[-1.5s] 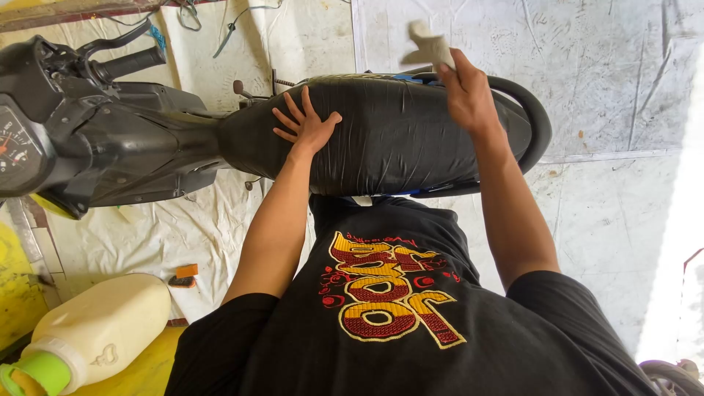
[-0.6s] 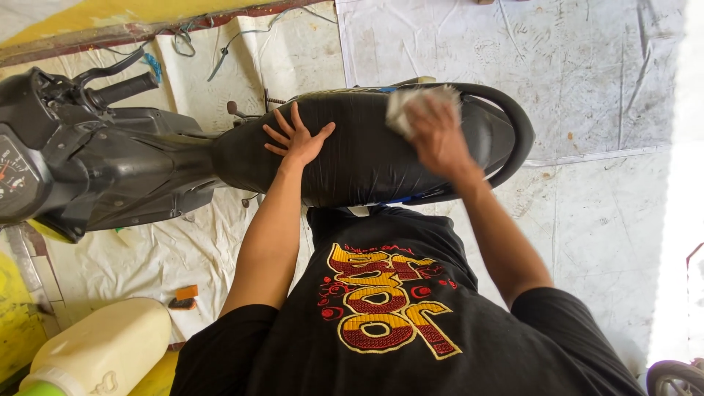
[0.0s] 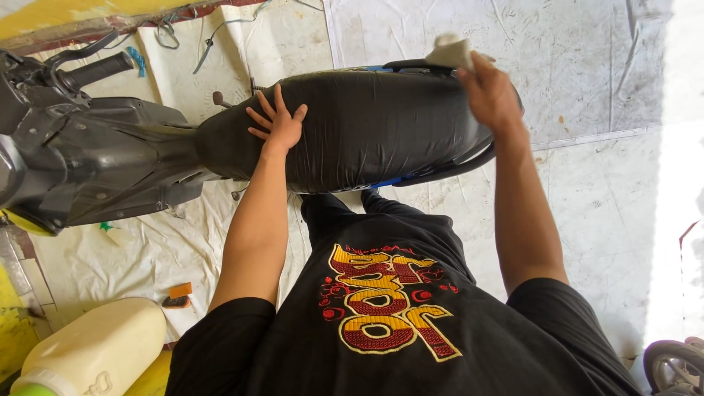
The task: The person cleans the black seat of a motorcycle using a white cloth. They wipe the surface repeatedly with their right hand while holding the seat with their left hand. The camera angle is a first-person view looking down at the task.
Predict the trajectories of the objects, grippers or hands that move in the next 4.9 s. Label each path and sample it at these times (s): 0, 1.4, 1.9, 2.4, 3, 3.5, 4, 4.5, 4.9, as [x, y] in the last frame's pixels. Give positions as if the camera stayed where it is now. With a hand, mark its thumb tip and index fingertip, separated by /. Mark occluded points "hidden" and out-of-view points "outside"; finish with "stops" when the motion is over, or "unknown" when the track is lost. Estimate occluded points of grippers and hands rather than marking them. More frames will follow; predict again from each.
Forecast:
white cleaning cloth: [454, 53] [392, 66] [321, 166] [331, 109] [382, 58] [354, 140] [368, 138] [444, 54] [352, 168]
left hand: [306, 107]/[276, 85] [320, 119]/[276, 89] [316, 118]/[272, 88] [314, 122]/[272, 90] [314, 117]/[270, 88] [313, 116]/[269, 85] [313, 115]/[269, 84] [312, 115]/[268, 85] [306, 112]/[267, 85]
right hand: [456, 77]/[456, 74] [405, 65]/[397, 58] [329, 155]/[322, 149] [331, 134]/[316, 117] [381, 70]/[382, 51] [369, 130]/[363, 125] [366, 166]/[355, 146] [441, 73]/[445, 53] [361, 165]/[358, 155]

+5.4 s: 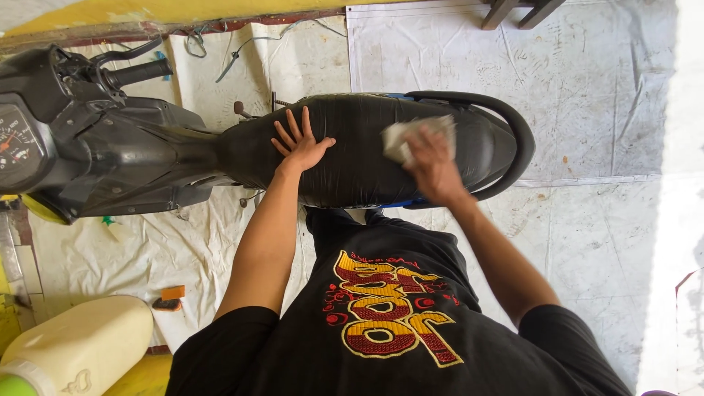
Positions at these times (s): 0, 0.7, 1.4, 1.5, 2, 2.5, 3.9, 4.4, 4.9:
white cleaning cloth: [417, 139] [389, 110] [347, 86] [358, 95] [346, 113] [287, 183] [282, 192] [323, 151] [322, 117]
left hand: [334, 141]/[302, 108] [338, 140]/[303, 107] [334, 141]/[301, 106] [334, 142]/[304, 108] [235, 157]/[235, 140] [256, 176]/[246, 151] [277, 174]/[299, 176] [309, 145]/[323, 138] [337, 128]/[340, 98]
right hand: [407, 163]/[401, 141] [385, 128]/[378, 116] [355, 87]/[356, 84] [346, 108]/[344, 96] [358, 101]/[358, 102] [279, 201]/[274, 186] [279, 207]/[285, 177] [342, 175]/[351, 146] [436, 142]/[452, 115]

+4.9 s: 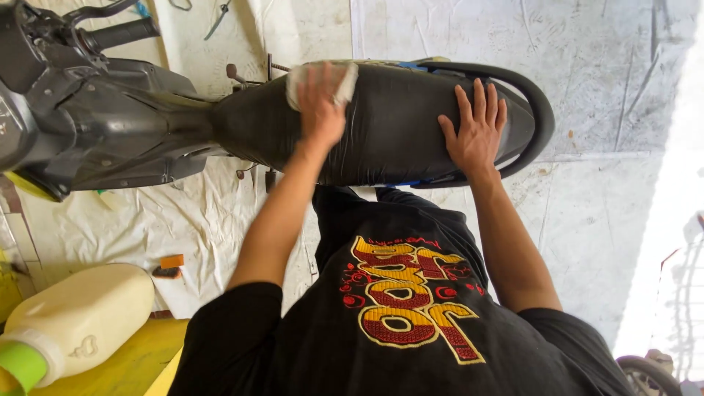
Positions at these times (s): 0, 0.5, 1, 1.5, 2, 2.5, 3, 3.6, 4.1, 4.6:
white cleaning cloth: [321, 86] [340, 81] [397, 87] [346, 63] [442, 139] [393, 143] [411, 95] [478, 68] [368, 112] [370, 113]
left hand: [337, 97]/[341, 65] [313, 70]/[337, 55] [409, 99]/[410, 79] [321, 53]/[326, 51] [447, 167]/[462, 151] [394, 136]/[400, 134] [311, 122]/[298, 97] [319, 137]/[301, 110] [318, 131]/[315, 110] [314, 131]/[314, 114]
right hand: [441, 117]/[460, 87] [453, 118]/[466, 86] [470, 116]/[481, 92] [480, 113]/[480, 95] [527, 98]/[505, 92] [401, 139]/[390, 129] [384, 105]/[389, 79] [465, 67]/[479, 71] [378, 108]/[371, 108] [371, 135]/[345, 114]

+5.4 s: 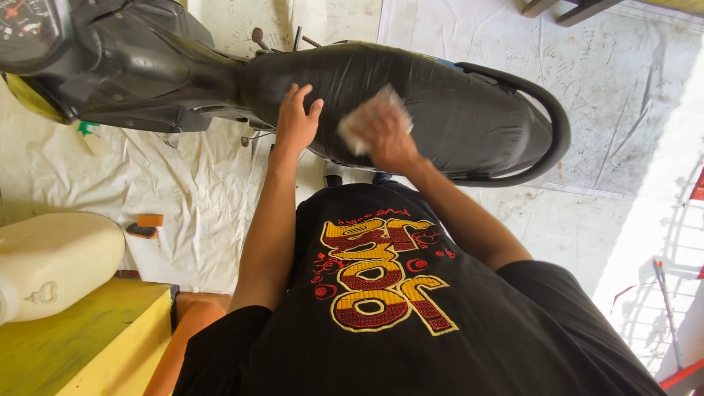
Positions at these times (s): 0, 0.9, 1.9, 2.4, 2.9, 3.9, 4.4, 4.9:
white cleaning cloth: [374, 120] [320, 133] [408, 158] [400, 131] [555, 85] [401, 126] [501, 53] [329, 168]
left hand: [320, 100]/[313, 87] [293, 107]/[290, 80] [327, 135]/[322, 104] [325, 118]/[326, 103] [374, 140]/[360, 108] [332, 125]/[338, 110] [332, 122]/[297, 85] [307, 95]/[304, 89]
right hand: [370, 146]/[349, 126] [312, 162]/[291, 144] [426, 168]/[425, 145] [391, 149]/[382, 119] [539, 91]/[556, 75] [400, 146]/[378, 127] [492, 59]/[485, 56] [330, 155]/[336, 167]

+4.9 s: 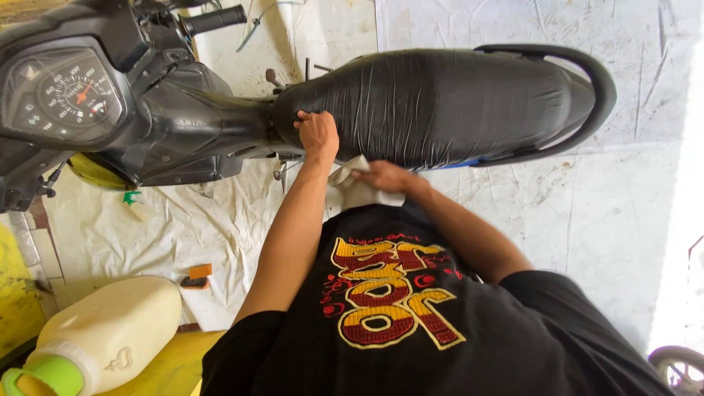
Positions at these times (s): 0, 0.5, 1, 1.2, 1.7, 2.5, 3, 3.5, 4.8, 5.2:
white cleaning cloth: [357, 186] [410, 36] [403, 173] [557, 94] [408, 167] [524, 93] [541, 20] [584, 69] [397, 115] [406, 114]
left hand: [322, 122]/[318, 117] [334, 131]/[324, 126] [338, 129]/[323, 123] [341, 131]/[317, 101] [328, 141]/[325, 124] [510, 72]/[510, 69] [555, 33]/[557, 12] [583, 56]/[579, 60] [386, 138]/[409, 131] [406, 111]/[409, 107]
right hand: [356, 174]/[363, 184] [401, 46]/[416, 41] [416, 172]/[404, 165] [572, 106]/[560, 101] [417, 188]/[410, 157] [548, 112]/[555, 75] [645, 61]/[672, 39] [661, 54]/[652, 41] [601, 113]/[625, 106] [473, 154]/[478, 142]

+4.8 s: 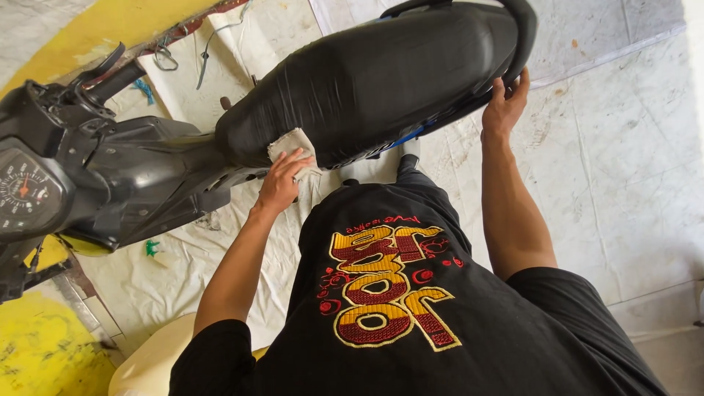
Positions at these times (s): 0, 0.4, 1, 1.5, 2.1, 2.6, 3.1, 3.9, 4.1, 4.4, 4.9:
white cleaning cloth: [294, 153] [303, 147] [513, 70] [321, 163] [326, 91] outside [281, 126] [299, 107] [333, 28] [296, 164] [470, 85]
left hand: [292, 177]/[311, 163] [299, 147]/[306, 139] [308, 145]/[312, 130] [249, 123]/[224, 129] [259, 116]/[216, 136] [266, 120]/[217, 137] [258, 125]/[227, 143] [248, 121]/[228, 138] [242, 117]/[223, 135] [236, 121]/[219, 135] [257, 191]/[248, 185]
right hand: [499, 78]/[524, 62] [382, 163]/[389, 146] [504, 58]/[495, 62] [320, 145]/[312, 143] [315, 120]/[303, 94] outside [270, 98]/[268, 106] [295, 77]/[293, 91] [315, 31]/[319, 21] [299, 193]/[285, 175] [468, 84]/[473, 72]

